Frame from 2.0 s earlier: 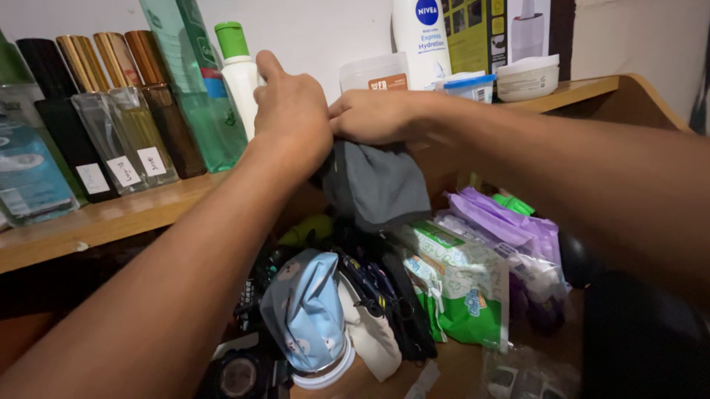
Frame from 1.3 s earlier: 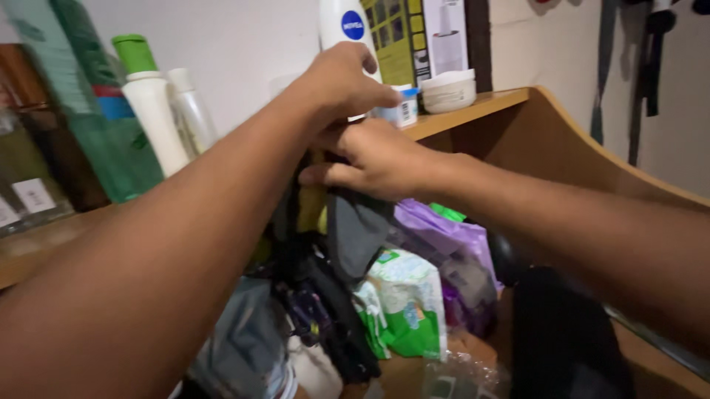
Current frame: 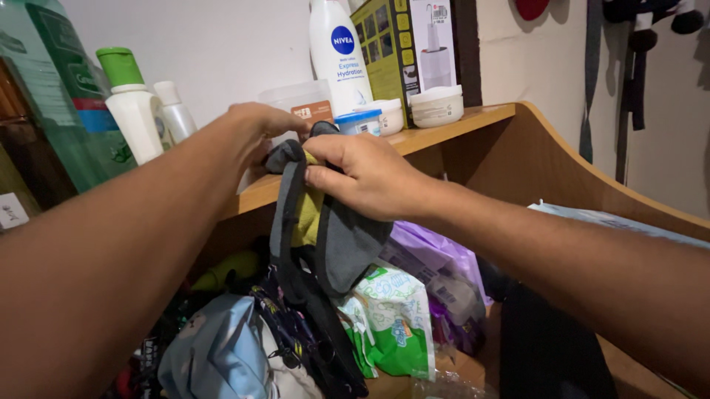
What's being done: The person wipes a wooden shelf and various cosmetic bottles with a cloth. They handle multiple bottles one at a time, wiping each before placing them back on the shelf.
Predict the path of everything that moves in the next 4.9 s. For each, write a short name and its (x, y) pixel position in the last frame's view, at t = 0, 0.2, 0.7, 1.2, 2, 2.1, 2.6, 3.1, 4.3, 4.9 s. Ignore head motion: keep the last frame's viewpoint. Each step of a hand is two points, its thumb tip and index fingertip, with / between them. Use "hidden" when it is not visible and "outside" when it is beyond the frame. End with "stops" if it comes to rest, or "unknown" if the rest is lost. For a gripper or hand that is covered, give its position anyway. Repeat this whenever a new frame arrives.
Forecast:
grey and yellow cloth: (327, 227) (326, 226) (310, 209) (261, 185) (375, 94) (372, 98) (270, 77) (284, 157) (328, 200) (316, 213)
translucent cotton bud box: (297, 104) (298, 103) (249, 71) (159, 115) (108, 103) (153, 100) (142, 64) (228, 65) (251, 118) (275, 110)
left hand: (310, 128)/(281, 137) (317, 129)/(302, 142) (270, 92)/(186, 42) (223, 144)/(165, 80) (188, 64)/(212, 76) (202, 64)/(211, 90) (220, 61)/(158, 66) (270, 71)/(186, 60) (281, 114)/(242, 87) (264, 128)/(243, 88)
right hand: (307, 175)/(313, 173) (305, 176)/(316, 174) (308, 132)/(301, 148) (204, 71)/(172, 63) (231, 59)/(200, 84) (246, 55)/(208, 78) (276, 62)/(232, 74) (315, 96)/(299, 71) (329, 171)/(307, 170) (316, 184)/(296, 175)

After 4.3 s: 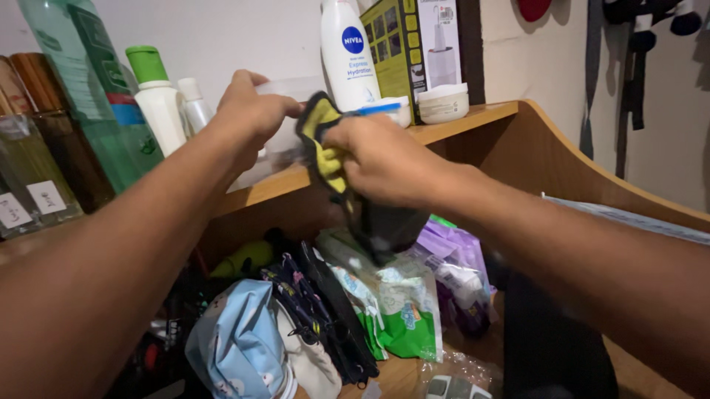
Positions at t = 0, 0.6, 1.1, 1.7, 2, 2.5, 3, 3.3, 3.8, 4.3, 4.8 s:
grey and yellow cloth: (349, 188) (338, 200) (351, 216) (356, 187) (345, 190) (354, 188) (371, 180) (379, 181) (376, 175) (374, 173) (364, 174)
translucent cotton bud box: (286, 111) (304, 104) (306, 110) (306, 110) (306, 110) (306, 110) (306, 110) (316, 115) (308, 112) (298, 114) (289, 107)
small tub with blue lid: (379, 113) (379, 113) (398, 118) (348, 126) (322, 131) (280, 138) (281, 159) stops
left hand: (302, 109)/(264, 83) (284, 123)/(263, 85) (401, 107)/(380, 79) (351, 57)/(324, 53) (297, 136)/(262, 124) (299, 150)/(263, 128) (320, 137)/(279, 103) (326, 141)/(296, 110) (317, 135)/(278, 102) (295, 139)/(243, 131) (295, 135)/(236, 125)
right hand: (352, 161)/(330, 160) (339, 173)/(320, 165) (344, 180)/(327, 165) (359, 174)/(347, 162) (351, 185)/(321, 153) (358, 179)/(330, 149) (381, 174)/(365, 149) (386, 174)/(363, 143) (373, 147)/(342, 115) (366, 145)/(308, 123) (365, 146)/(299, 120)

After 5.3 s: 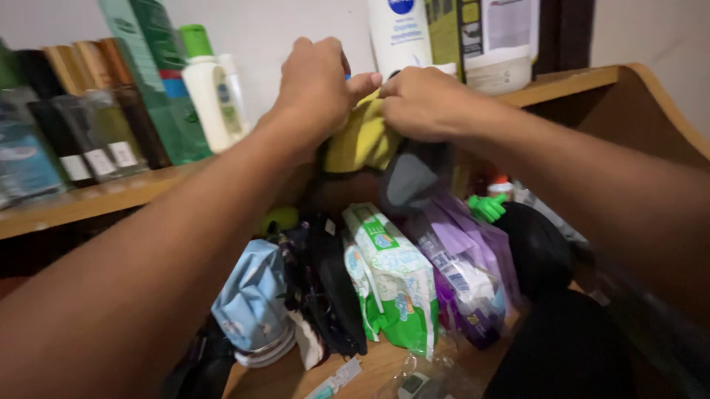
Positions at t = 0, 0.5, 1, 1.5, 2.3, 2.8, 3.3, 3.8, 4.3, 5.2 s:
grey and yellow cloth: (386, 153) (380, 151) (403, 148) (407, 156) (408, 154) (409, 153) (406, 154) (407, 157) (398, 159) (420, 156)
small tub with blue lid: (347, 81) (349, 93) hidden hidden (380, 100) (380, 100) (380, 100) (380, 100) (380, 100) hidden
white Nivea lotion bottle: (399, 33) (399, 33) (399, 33) (399, 33) (397, 30) (377, 25) (343, 39) (330, 56) (327, 58) (316, 30)
left hand: (380, 82)/(342, 76) (372, 94)/(355, 79) (386, 95)/(353, 87) (395, 88)/(368, 83) (418, 58)/(404, 56) (390, 48)/(366, 36) (358, 55)/(321, 19) (343, 51)/outside (334, 53)/outside (407, 94)/(373, 93)
right hand: (388, 117)/(387, 116) (379, 165)/(371, 135) (414, 128)/(409, 116) (425, 128)/(427, 119) (430, 135)/(437, 129) (432, 137)/(436, 129) (426, 139)/(434, 134) (422, 139)/(435, 135) (410, 136)/(417, 130) (399, 113)/(406, 116)

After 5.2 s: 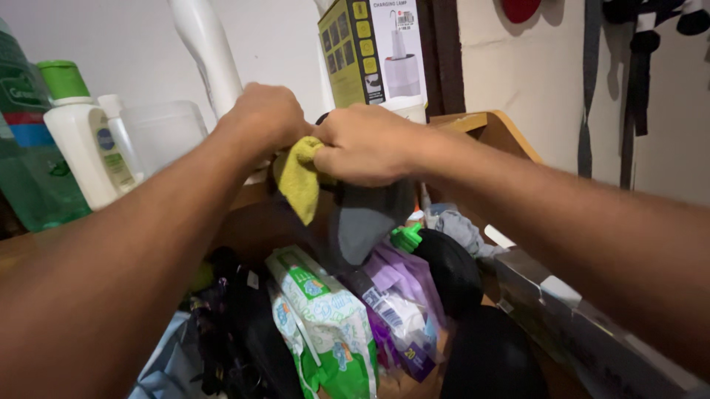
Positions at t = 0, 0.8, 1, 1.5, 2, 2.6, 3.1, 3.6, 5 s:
grey and yellow cloth: (338, 199) (329, 167) (331, 188) (434, 206) (422, 201) (417, 213) (415, 221) (379, 210) (352, 118)
small tub with blue lid: hidden (247, 157) (267, 106) (334, 129) (337, 135) (311, 136) stops
white Nivea lotion bottle: (213, 64) (213, 64) (213, 64) (213, 64) (213, 64) (213, 64) (213, 64) (247, 136) (192, 242)
white cream jar: (405, 109) (405, 109) (405, 109) (394, 116) (382, 123) (367, 124) (361, 126) (337, 133) (337, 133)
left hand: (320, 136)/(285, 135) (257, 127)/(233, 142) (279, 108)/(255, 102) (337, 146)/(322, 125) (351, 144)/(326, 117) (316, 109)/(306, 114) (305, 111)/(306, 122) (252, 65)/(200, 7) (184, 116)/(242, 147)
right hand: (312, 158)/(321, 159) (289, 150)/(291, 155) (309, 154)/(311, 159) (407, 138)/(396, 129) (401, 158)/(367, 136) (395, 171)/(355, 149) (393, 172)/(353, 150) (355, 136)/(350, 125) (285, 93)/(264, 86)

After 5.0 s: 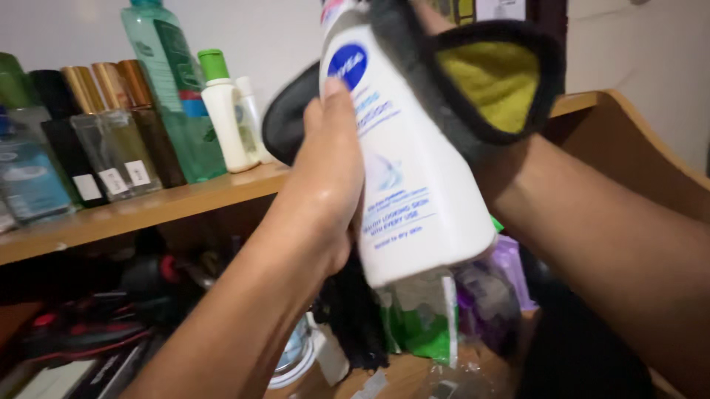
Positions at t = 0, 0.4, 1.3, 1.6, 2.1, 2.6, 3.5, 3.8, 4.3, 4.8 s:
grey and yellow cloth: (472, 89) (403, 45) (450, 98) (447, 111) (362, 119) (322, 215) (358, 188) (360, 170) (386, 185) (388, 212)
white Nivea lotion bottle: (399, 161) (416, 218) (350, 240) (346, 257) (335, 228) (293, 77) (336, 111) (332, 101) (359, 68) (348, 84)
left hand: (356, 80)/(385, 109) (408, 128)/(450, 171) (399, 210)/(390, 198) (394, 234)/(379, 205) (361, 168)/(365, 168) (294, 101)/(298, 101) (320, 50)/(345, 93) (346, 50)/(348, 77) outside (329, 4)/(299, 12)
right hand: (412, 66)/(393, 60) (381, 24)/(366, 23) (417, 33)/(396, 35) (410, 44)/(385, 53) (347, 56)/(331, 85) (291, 209)/(318, 150) (330, 128)/(318, 132) (348, 101)/(334, 125) (398, 136)/(395, 137) (391, 147)/(392, 143)

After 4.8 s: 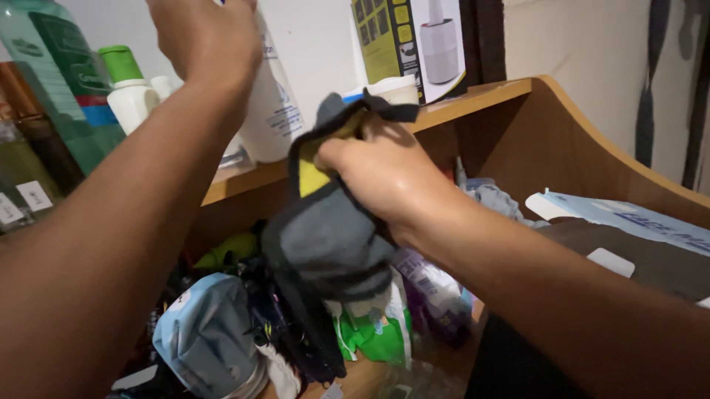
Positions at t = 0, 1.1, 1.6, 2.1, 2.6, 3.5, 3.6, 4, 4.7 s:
white Nivea lotion bottle: (264, 83) (254, 62) (264, 63) (264, 64) (263, 61) (270, 56) (270, 55) (285, 52) (265, 52)
left hand: outside (264, 118)/(236, 63) (254, 90)/(238, 85) (287, 127)/(276, 111) (287, 118)/(275, 105) (294, 99)/(218, 35) (296, 99)/(219, 36) (304, 83)/(256, 57) (292, 85)/(201, 11)
right hand: (321, 151)/(325, 146) (315, 160)/(310, 158) (317, 161)/(313, 159) (315, 162)/(316, 164) (318, 163)/(318, 164) (317, 160)/(316, 168) (317, 161)/(316, 169) (317, 163)/(314, 165) (315, 163)/(314, 160)

